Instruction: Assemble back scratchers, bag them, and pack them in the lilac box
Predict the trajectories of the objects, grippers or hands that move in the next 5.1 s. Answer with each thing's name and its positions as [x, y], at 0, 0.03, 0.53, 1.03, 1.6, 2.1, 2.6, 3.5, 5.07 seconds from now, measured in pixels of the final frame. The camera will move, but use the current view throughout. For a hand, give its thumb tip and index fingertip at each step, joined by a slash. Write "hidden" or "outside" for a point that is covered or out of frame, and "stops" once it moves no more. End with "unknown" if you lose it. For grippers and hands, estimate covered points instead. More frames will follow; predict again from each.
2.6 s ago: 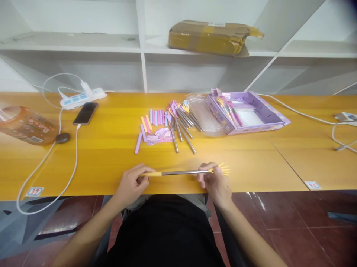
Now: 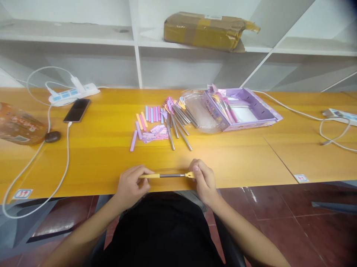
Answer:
yellow telescopic back scratcher: [169, 176] [169, 176] [165, 175] [163, 180] [164, 177] [174, 175] [181, 177] [164, 167] [178, 170]
left hand: [143, 179]/[152, 176] [143, 179]/[152, 176] [145, 180]/[153, 176] [148, 181]/[144, 180] [124, 169]/[126, 174] [84, 167]/[78, 178] [87, 168]/[88, 174] [144, 166]/[147, 171] [95, 166]/[96, 171]
right hand: [195, 164]/[192, 175] [194, 165]/[192, 176] [188, 163]/[186, 175] [177, 183]/[175, 181] [206, 180]/[196, 176] [254, 174]/[248, 169] [272, 175]/[267, 184] [182, 163]/[183, 173] [250, 166]/[250, 166]

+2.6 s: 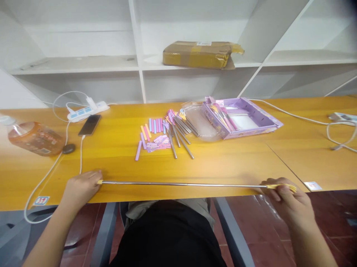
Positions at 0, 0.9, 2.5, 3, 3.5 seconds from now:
yellow telescopic back scratcher: [184, 185] [168, 175] [181, 178] [183, 173] [170, 175]
left hand: [98, 176]/[99, 182] [149, 174]/[152, 179] [105, 174]/[105, 179] [116, 175]/[117, 179] unknown
right hand: [275, 182]/[273, 192] [183, 170]/[186, 180] [254, 174]/[256, 174] [244, 166]/[244, 166] [188, 170]/[189, 166]

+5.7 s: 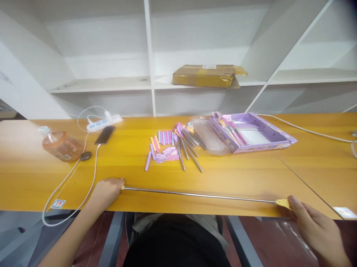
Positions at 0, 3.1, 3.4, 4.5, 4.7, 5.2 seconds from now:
yellow telescopic back scratcher: [198, 195] [172, 186] [171, 185] [177, 167] [170, 169] [202, 172]
clear plastic bag: hidden hidden [211, 134] [171, 156] [155, 162] [156, 156]
left hand: [116, 184]/[120, 187] [155, 185]/[158, 189] [155, 185]/[158, 189] [179, 190]/[181, 188] [178, 188]/[179, 194] [181, 196]/[179, 203]
right hand: [288, 200]/[290, 210] [215, 144]/[217, 139] [225, 141]/[221, 139] [198, 181]/[194, 179] [185, 188]/[187, 190] [201, 172]/[195, 177]

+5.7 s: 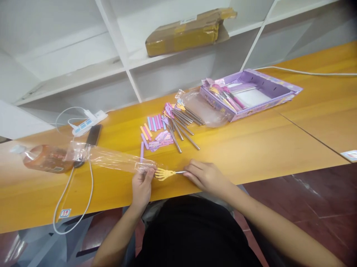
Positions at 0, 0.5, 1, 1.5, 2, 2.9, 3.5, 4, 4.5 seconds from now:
yellow telescopic back scratcher: [181, 172] [183, 168] [183, 168] [184, 168] [185, 168] [172, 174] [159, 175] [151, 167] [150, 169]
clear plastic bag: [114, 159] [123, 162] [129, 166] [132, 170] [117, 175] [115, 168] [121, 170] [114, 159] [121, 159]
left hand: [152, 168]/[153, 170] [152, 168]/[160, 170] [151, 169]/[162, 167] [156, 171]/[168, 178] [158, 175]/[170, 183] [158, 174]/[166, 178] [170, 177]/[174, 182] [151, 168]/[156, 168] [159, 171]/[167, 174]
right hand: [185, 173]/[186, 173] [186, 170]/[185, 169] [187, 170]/[184, 169] [187, 170]/[184, 170] [189, 169]/[184, 169] [183, 176]/[184, 178] [181, 180]/[184, 184] [185, 177]/[186, 182] [185, 183]/[183, 187]

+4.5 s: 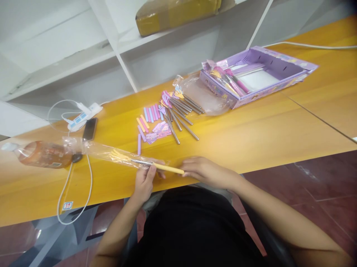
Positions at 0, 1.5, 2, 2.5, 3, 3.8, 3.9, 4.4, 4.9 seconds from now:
yellow telescopic back scratcher: [146, 163] [159, 161] [159, 162] [155, 155] [156, 157] [154, 153] [154, 156] [154, 156] [165, 191]
clear plastic bag: [114, 154] [150, 154] [157, 161] [154, 154] [150, 151] [149, 147] [148, 150] [149, 150] [164, 189]
left hand: [154, 164]/[164, 167] [178, 182]/[181, 189] [173, 176]/[179, 181] [164, 164]/[165, 162] [169, 168]/[167, 168] [179, 179]/[177, 173] [180, 180]/[179, 175] [179, 179]/[178, 178] unknown
right hand: [182, 176]/[181, 179] [180, 187]/[163, 169] [182, 181]/[166, 174] [179, 191]/[169, 173] [179, 182]/[178, 183] [178, 178]/[184, 176] [176, 180]/[182, 177] [177, 182]/[183, 185] [183, 230]/[187, 226]

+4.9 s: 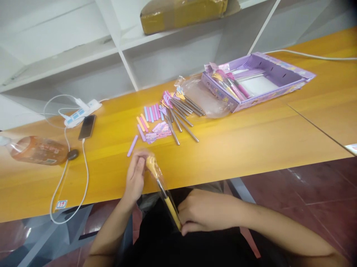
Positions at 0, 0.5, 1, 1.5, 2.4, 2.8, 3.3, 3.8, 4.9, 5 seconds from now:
small pink-purple label card: hidden hidden [152, 136] [156, 178] [156, 144] [158, 141] [158, 141] [157, 146] [158, 149] [158, 150]
right hand: [181, 232]/[184, 228] [159, 160]/[163, 161] [152, 139]/[153, 134] [165, 176]/[166, 181] [158, 146]/[162, 146] [161, 143]/[165, 147] [162, 143]/[159, 143] [163, 145]/[155, 144] stops

